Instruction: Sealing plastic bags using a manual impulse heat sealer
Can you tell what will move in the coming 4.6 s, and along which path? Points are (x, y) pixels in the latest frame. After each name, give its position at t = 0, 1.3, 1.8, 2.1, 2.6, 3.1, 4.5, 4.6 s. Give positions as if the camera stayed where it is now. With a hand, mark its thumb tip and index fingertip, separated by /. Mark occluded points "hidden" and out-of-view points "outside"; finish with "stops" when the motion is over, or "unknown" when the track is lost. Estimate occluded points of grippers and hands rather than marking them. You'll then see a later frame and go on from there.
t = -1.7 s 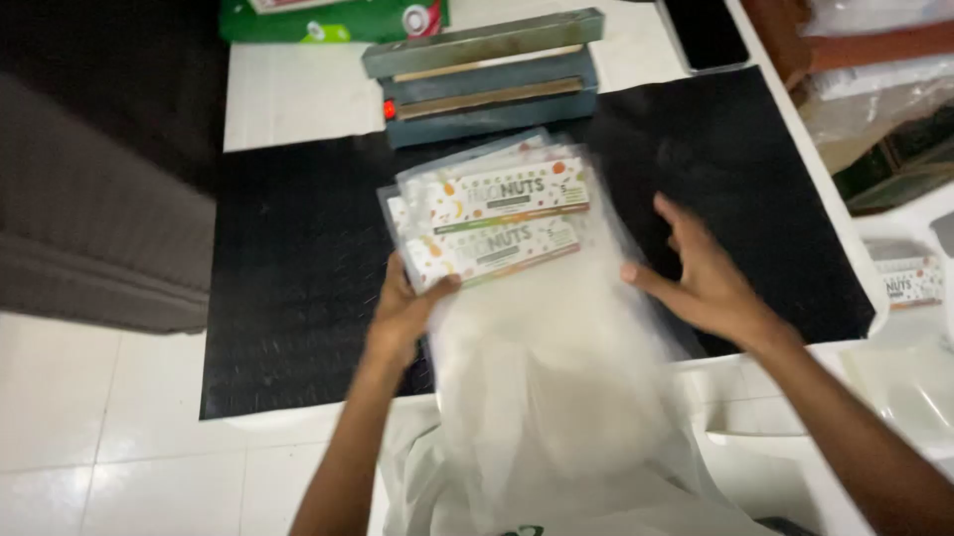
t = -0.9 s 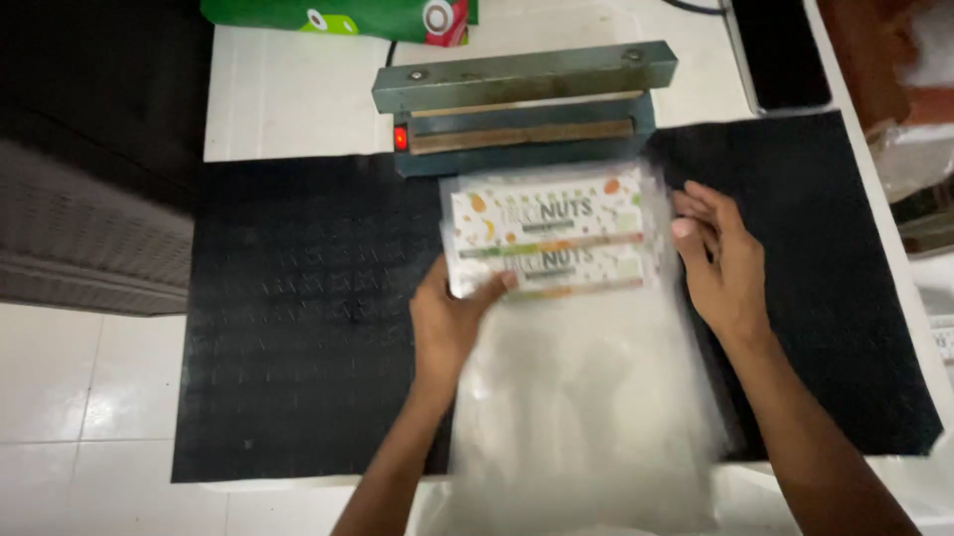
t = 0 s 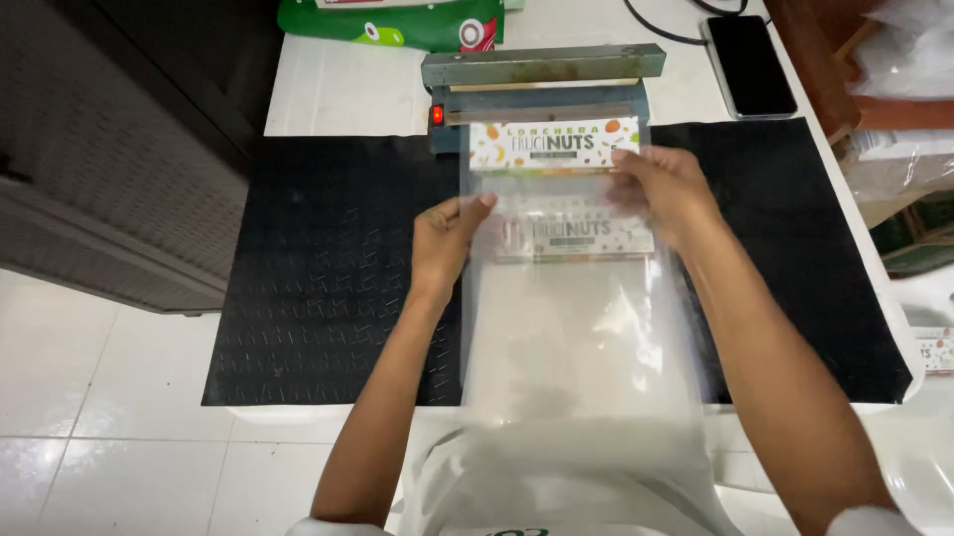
clear plastic bag with label: (566, 246) (556, 197) (559, 195) (549, 209) (375, 249) (375, 249) hidden hidden
clear plastic bag with label: hidden (590, 286) (621, 283) (628, 270) (573, 245) (563, 204) (381, 243) (367, 255)
clear plastic bag with label: hidden hidden hidden hidden hidden hidden (599, 260) (581, 255)
left hand: (486, 201)/(487, 209) (485, 146)/(487, 160) (485, 147)/(488, 162) (472, 164)/(472, 175) (397, 185)/(363, 194) (487, 154)/(496, 170) (320, 213)/(253, 211) (395, 173)/(344, 185)
right hand: (615, 155)/(613, 166) (640, 244)/(671, 208) (667, 241)/(689, 226) (683, 216)/(690, 205) (620, 161)/(622, 158) (615, 135)/(612, 141) (638, 173)/(646, 161) (618, 163)/(627, 158)

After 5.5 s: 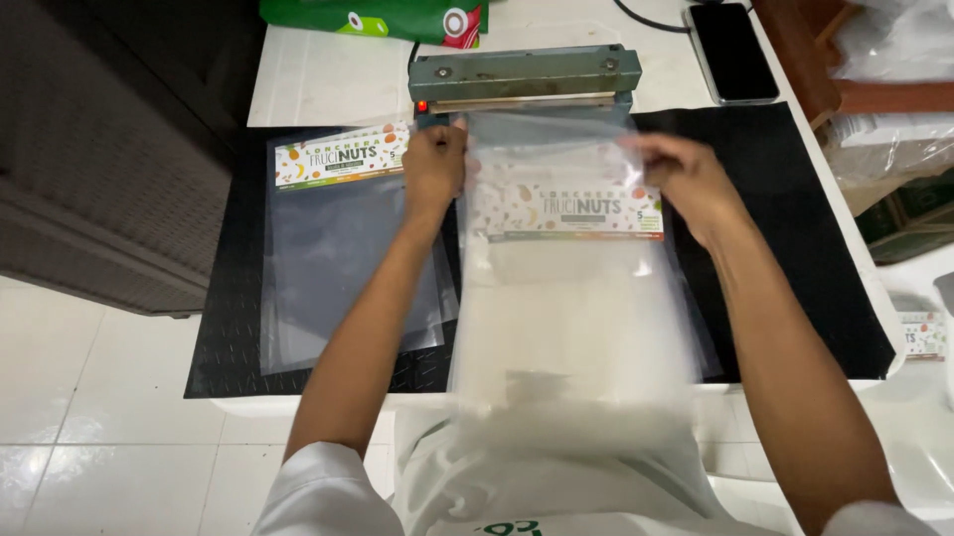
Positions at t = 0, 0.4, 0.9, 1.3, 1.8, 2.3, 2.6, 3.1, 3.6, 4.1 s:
clear plastic bag with label: (549, 186) (545, 188) (471, 201) (345, 235) (345, 235) (345, 235) (345, 235) (345, 235) hidden hidden
clear plastic bag with label: hidden (607, 271) (622, 255) (561, 226) (545, 187) (542, 183) (543, 185) (439, 211) (347, 239) (347, 239)
clear plastic bag with label: hidden hidden hidden hidden hidden (572, 274) (610, 264) (621, 242) (551, 206) (547, 184)
left hand: (458, 128)/(463, 146) (458, 126)/(464, 144) (390, 163)/(394, 181) (396, 180)/(363, 186) (469, 115)/(471, 147) (437, 144)/(434, 161) (466, 126)/(467, 154) (364, 175)/(358, 201) (458, 150)/(461, 170) (457, 122)/(468, 144)
right hand: (634, 180)/(621, 142) (646, 213)/(673, 203) (671, 198)/(679, 189) (600, 143)/(604, 135) (592, 107)/(593, 119) (624, 226)/(656, 191) (654, 209)/(671, 202) (667, 179)/(674, 177) (589, 117)/(590, 128) (630, 132)/(612, 113)

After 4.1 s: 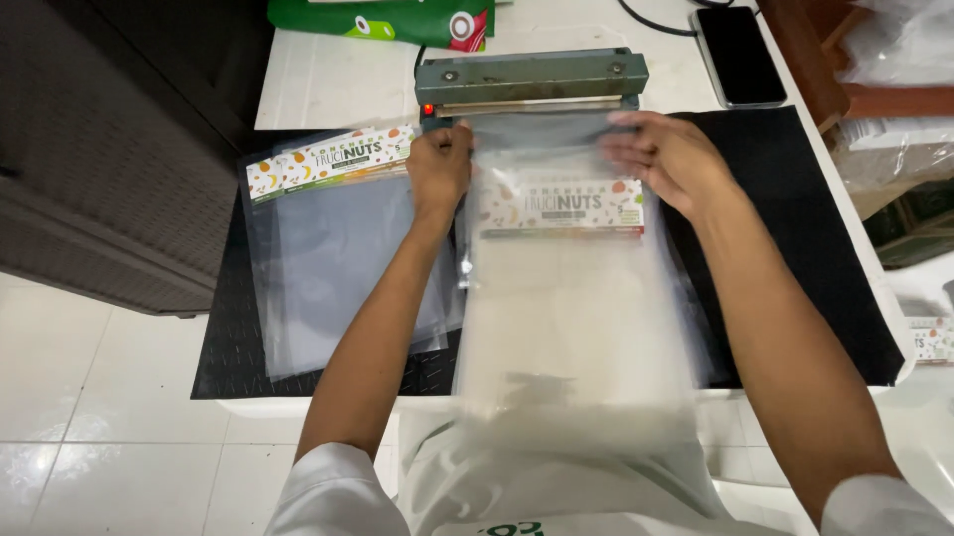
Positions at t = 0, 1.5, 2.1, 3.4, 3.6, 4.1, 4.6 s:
clear plastic bag with label: (552, 189) (351, 242) (351, 242) hidden hidden hidden hidden
clear plastic bag with label: hidden (556, 212) (551, 188) (354, 240) stops
clear plastic bag with label: hidden hidden hidden (582, 239) (558, 217) (551, 191) (547, 186)
left hand: (463, 127)/(473, 149) (445, 147)/(463, 188) (466, 128)/(475, 146) (282, 220)/(233, 222) (426, 157)/(438, 181) (471, 127)/(479, 144) (469, 123)/(478, 136)
right hand: (635, 137)/(617, 119) (605, 138)/(601, 138) (644, 148)/(621, 124) (629, 168)/(630, 168) (598, 144)/(599, 147) (600, 111)/(600, 120) (643, 217)/(666, 195)

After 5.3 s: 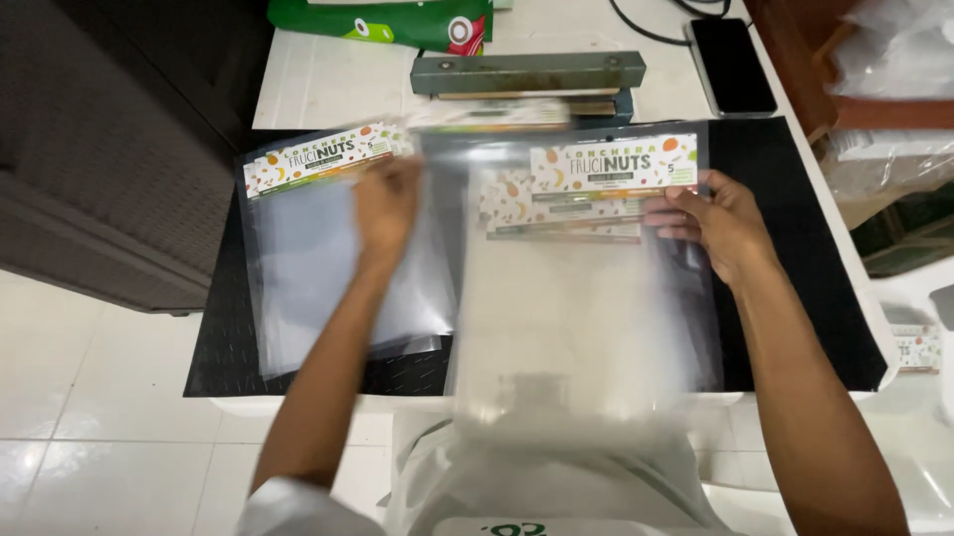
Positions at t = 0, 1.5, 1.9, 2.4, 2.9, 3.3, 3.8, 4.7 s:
clear plastic bag with label: (489, 214) (348, 234) (348, 234) hidden hidden hidden hidden hidden
clear plastic bag with label: (616, 253) (543, 189) (544, 188) (360, 235) (350, 233) (350, 233) (350, 233) hidden
clear plastic bag with label: hidden (597, 267) (615, 258) (607, 245) (549, 204) (547, 191) (543, 189) (357, 227)
clear plastic bag with label: hidden hidden hidden hidden hidden hidden (599, 271) (567, 233)
left hand: (409, 160)/(412, 170) (466, 128)/(475, 144) (464, 129)/(474, 141) (287, 204)/(283, 220) (463, 141)/(468, 162) (461, 128)/(468, 140) (458, 126)/(470, 140) (294, 174)/(249, 171)
right hand: (667, 191)/(672, 182) (637, 227)/(660, 207) (658, 205)/(671, 203) (655, 183)/(657, 187) (594, 128)/(593, 134) (614, 125)/(603, 123) (652, 212)/(681, 199) (623, 152)/(623, 152)

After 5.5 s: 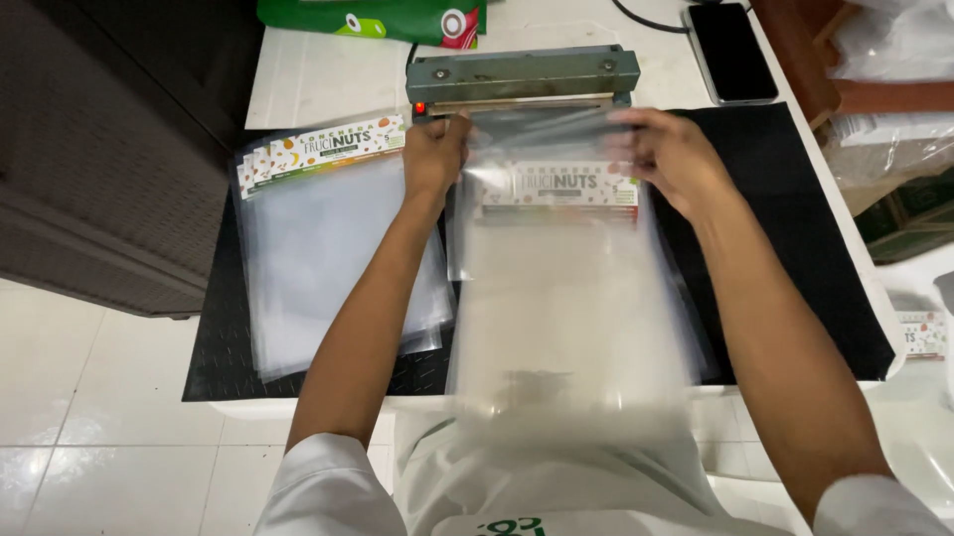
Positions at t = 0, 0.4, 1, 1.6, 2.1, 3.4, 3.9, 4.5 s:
clear plastic bag with label: (547, 183) (540, 185) (516, 199) (355, 232) (355, 232) hidden hidden hidden
clear plastic bag with label: hidden (586, 258) (624, 243) (547, 214) (545, 190) (354, 234) stops
clear plastic bag with label: hidden hidden hidden hidden hidden (592, 233) (545, 197) (540, 187)
left hand: (466, 117)/(474, 139) (466, 119)/(475, 138) (449, 153)/(450, 164) (463, 153)/(462, 177) (464, 123)/(468, 139) (281, 204)/(240, 215) (457, 131)/(461, 147) (457, 118)/(460, 135)
right hand: (631, 136)/(615, 114) (645, 215)/(666, 191) (675, 189)/(689, 177) (596, 133)/(595, 132) (602, 115)/(601, 124) (640, 160)/(642, 152) (594, 124)/(595, 131) (620, 225)/(652, 186)

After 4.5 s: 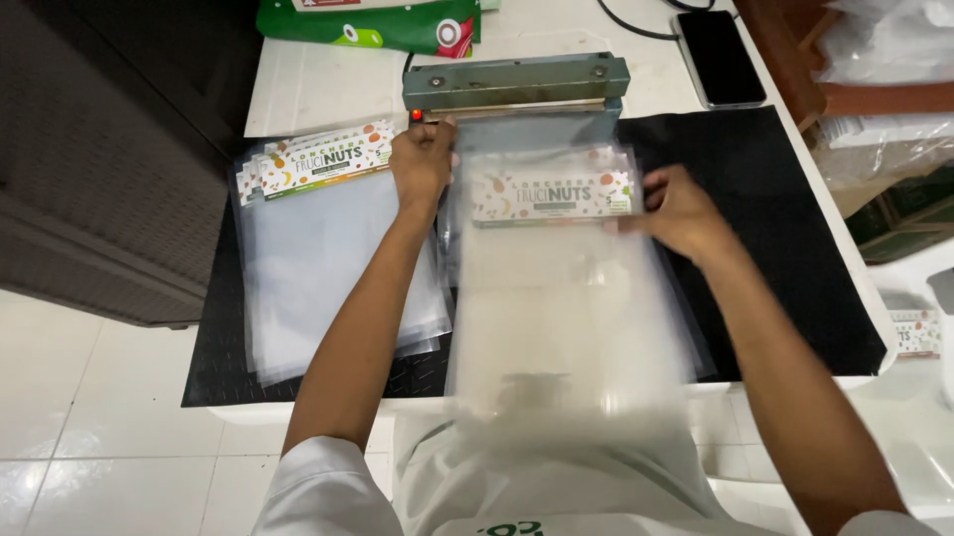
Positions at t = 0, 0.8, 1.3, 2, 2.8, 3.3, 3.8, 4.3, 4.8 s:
clear plastic bag with label: (534, 189) (479, 211) (345, 245) (344, 251) (340, 257) hidden hidden hidden hidden
clear plastic bag with label: (560, 272) (619, 245) (542, 217) (537, 192) (535, 193) (352, 237) stops
clear plastic bag with label: hidden hidden hidden hidden (589, 262) (579, 236) (541, 196) (536, 189) (538, 188)
clear plastic bag with label: hidden hidden hidden hidden hidden hidden hidden (559, 267) (601, 252)
left hand: (451, 122)/(455, 139) (404, 165)/(394, 177) (444, 164)/(444, 180) (390, 144)/(401, 159) (454, 151)/(458, 170) (277, 221)/(217, 219) (454, 134)/(461, 158) (459, 122)/(464, 141) (457, 124)/(464, 140)
right hand: (614, 226)/(645, 186) (670, 174)/(677, 161) (580, 130)/(581, 129) (598, 125)/(594, 128) (635, 210)/(657, 195) (635, 155)/(636, 151) (587, 121)/(588, 130) (613, 199)/(636, 159) (642, 184)/(661, 184)

